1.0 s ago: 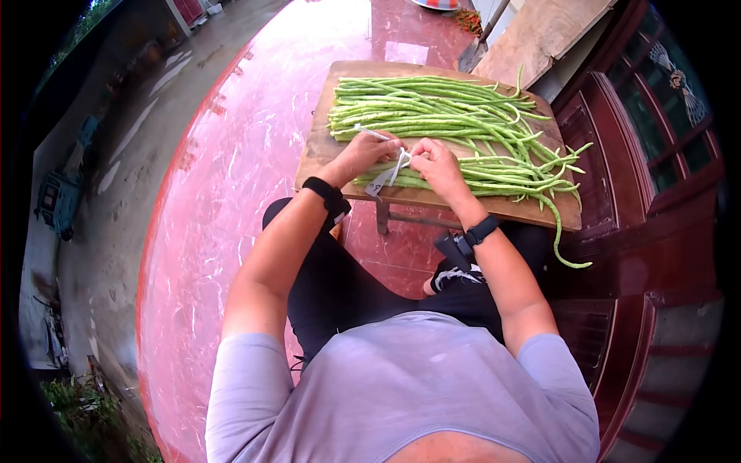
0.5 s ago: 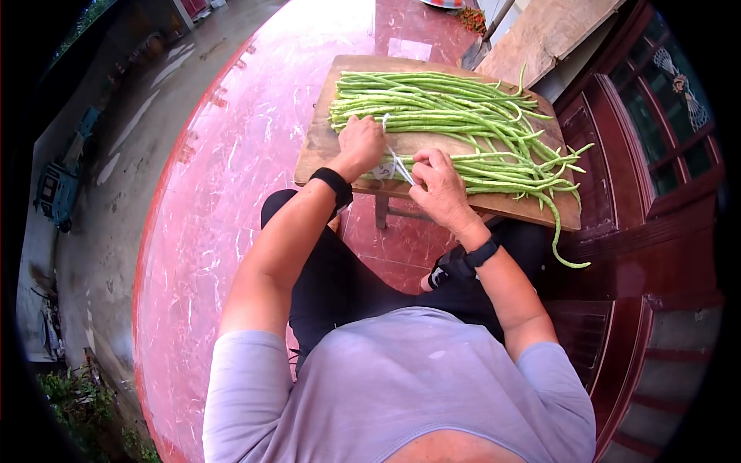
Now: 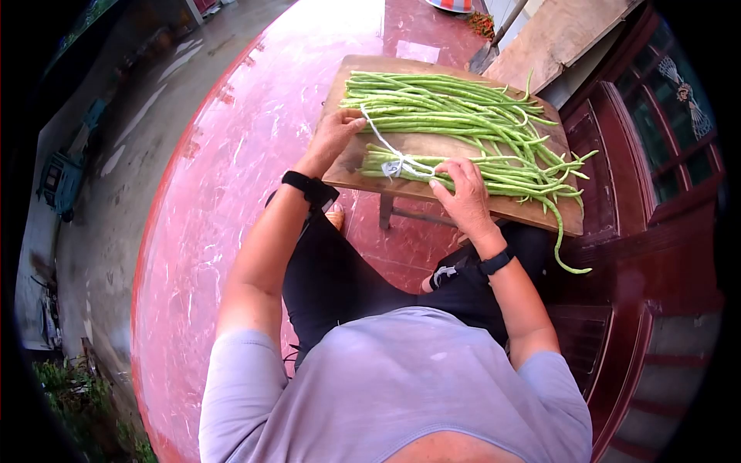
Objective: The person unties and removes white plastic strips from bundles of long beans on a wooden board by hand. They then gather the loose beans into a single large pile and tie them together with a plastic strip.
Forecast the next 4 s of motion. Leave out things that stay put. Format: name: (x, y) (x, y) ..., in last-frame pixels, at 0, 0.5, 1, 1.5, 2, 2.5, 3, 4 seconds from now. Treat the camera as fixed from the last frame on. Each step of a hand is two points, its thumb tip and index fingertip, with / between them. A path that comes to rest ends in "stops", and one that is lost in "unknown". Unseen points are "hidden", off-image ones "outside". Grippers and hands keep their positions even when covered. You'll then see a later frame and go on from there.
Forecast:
tied bundle of long green beans: (477, 175) (470, 176) (468, 174) (471, 174) (478, 174) (476, 162) (467, 131) (471, 147)
white plastic strip: (402, 162) (400, 163) (399, 162) (397, 159) (402, 160) (409, 146) (421, 114) hidden
left hand: (363, 120)/(361, 113) (355, 171)/(355, 170) (358, 172)/(360, 168) (373, 174)/(372, 144) (384, 177)/(390, 149) (403, 137)/(401, 153) (376, 172)/(384, 174) (409, 150)/(476, 122)
right hand: (436, 184)/(441, 172) (426, 188)/(428, 152) (417, 183)/(415, 157) (416, 179)/(413, 148) (426, 181)/(430, 146) (445, 177)/(453, 133) (471, 148)/(469, 110) (474, 165)/(469, 131)

